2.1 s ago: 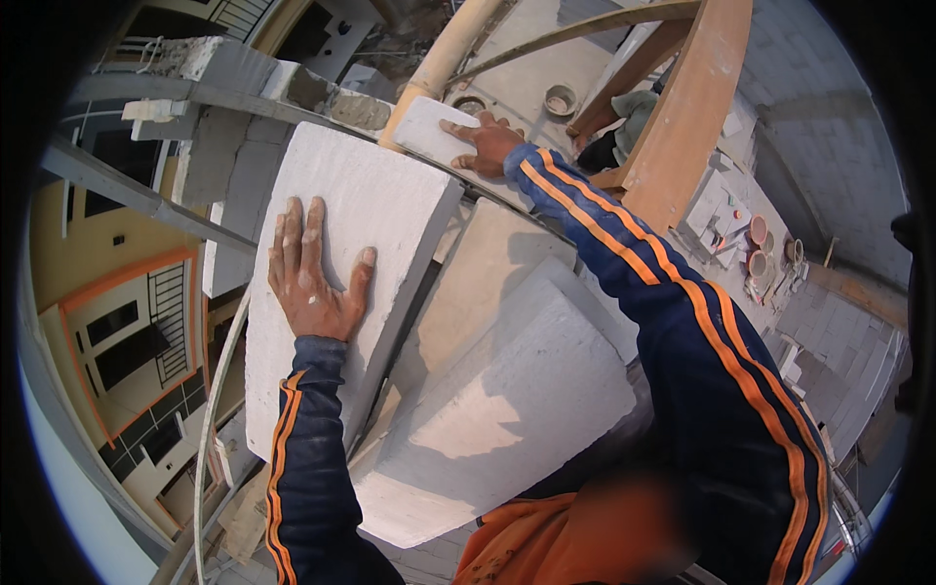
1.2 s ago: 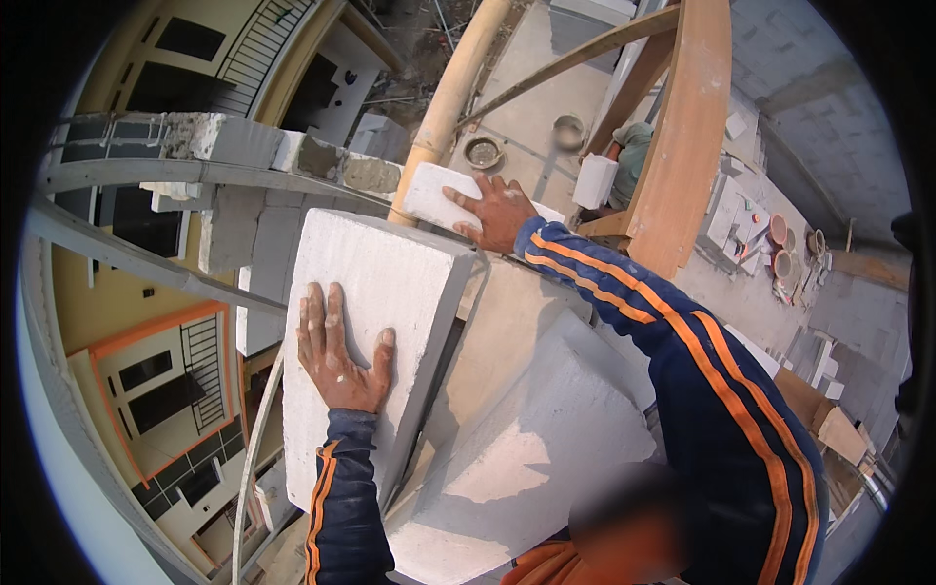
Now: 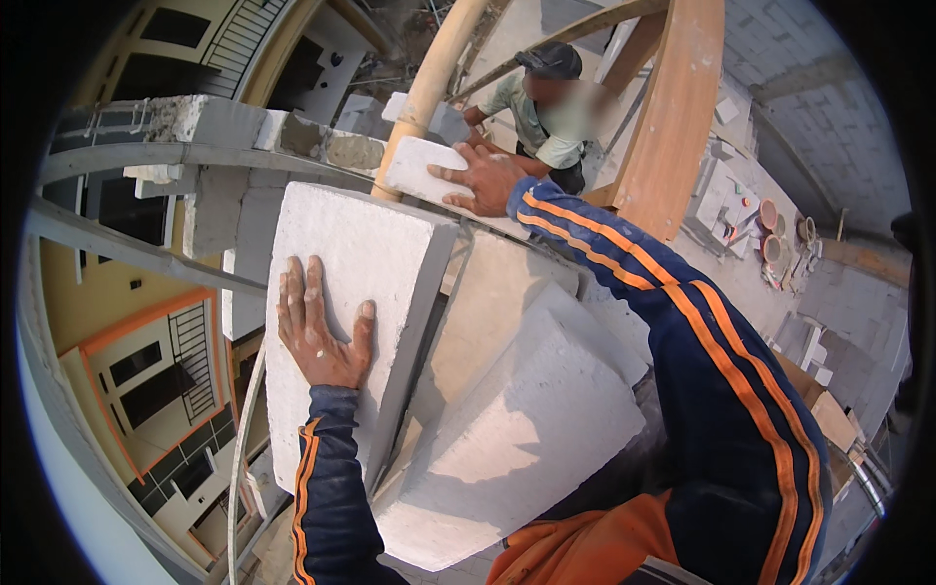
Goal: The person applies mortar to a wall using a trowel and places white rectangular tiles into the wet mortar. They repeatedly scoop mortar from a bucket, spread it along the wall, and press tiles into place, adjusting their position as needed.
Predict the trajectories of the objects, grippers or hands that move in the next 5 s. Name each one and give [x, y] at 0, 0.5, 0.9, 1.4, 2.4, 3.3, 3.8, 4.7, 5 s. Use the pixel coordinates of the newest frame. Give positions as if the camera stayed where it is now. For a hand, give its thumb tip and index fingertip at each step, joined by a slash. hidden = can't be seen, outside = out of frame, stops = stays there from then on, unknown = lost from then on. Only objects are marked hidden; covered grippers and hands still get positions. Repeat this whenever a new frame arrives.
right hand: [446, 200]/[430, 171] [450, 201]/[433, 171] [451, 200]/[434, 170] [453, 200]/[435, 170] [455, 199]/[437, 167] [456, 197]/[438, 166] [455, 197]/[438, 165] [465, 199]/[446, 167] [488, 211]/[458, 173]

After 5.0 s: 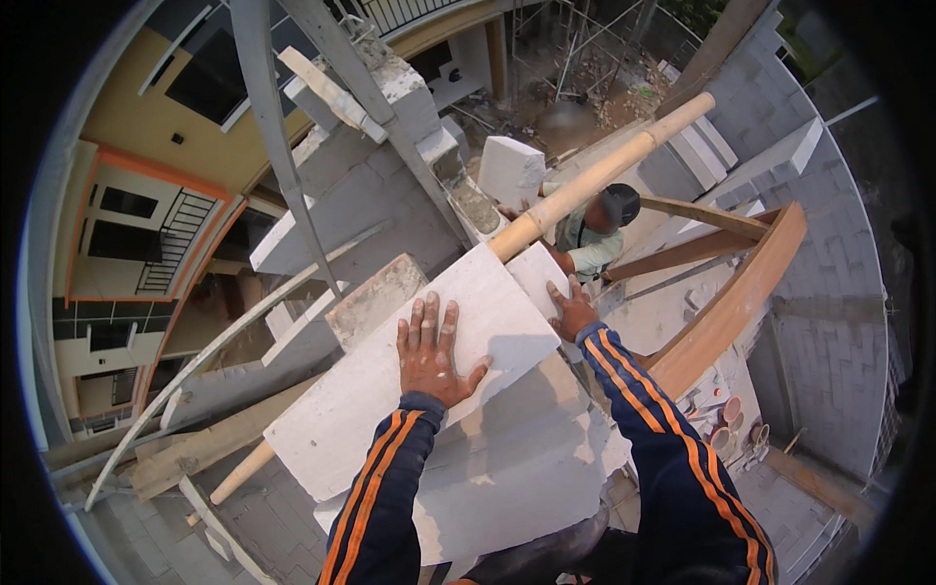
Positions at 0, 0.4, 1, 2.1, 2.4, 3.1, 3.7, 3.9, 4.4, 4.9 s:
small white concrete block: [510, 171] [510, 171] [510, 171] [486, 166] [468, 165] [456, 176] stops
right hand: [553, 322]/[549, 283] [550, 319]/[543, 281] [549, 309]/[548, 281] [502, 171]/[541, 159] [483, 190]/[521, 160] [468, 206]/[502, 173] [464, 205]/[466, 174] stops

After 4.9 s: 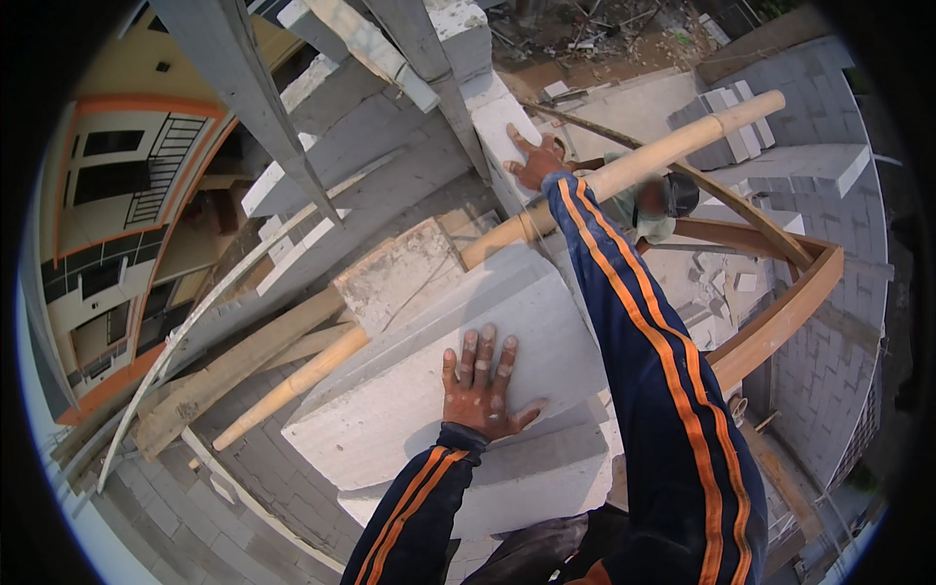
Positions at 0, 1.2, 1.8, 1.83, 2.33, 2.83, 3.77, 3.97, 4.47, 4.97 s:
right hand: [508, 166]/[510, 127] [504, 159]/[537, 127] [525, 190]/[544, 153] [528, 194]/[542, 156] [522, 194]/[539, 167] [527, 188]/[538, 164] [531, 188]/[537, 159] [531, 188]/[536, 161] [535, 189]/[549, 158] [606, 304]/[619, 280]

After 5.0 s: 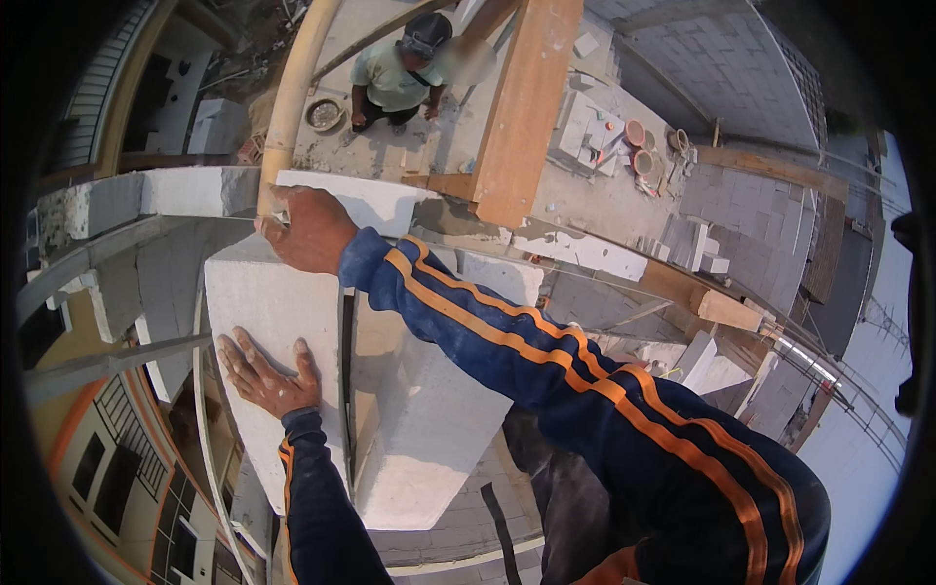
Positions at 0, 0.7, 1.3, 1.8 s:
left hand: [297, 341]/[239, 328] [232, 313]/[192, 301] [561, 476]/[543, 443] [565, 511]/[535, 482]
right hand: [274, 227]/[282, 193] [592, 461]/[603, 438] [603, 480]/[613, 455] [690, 338]/[699, 330]

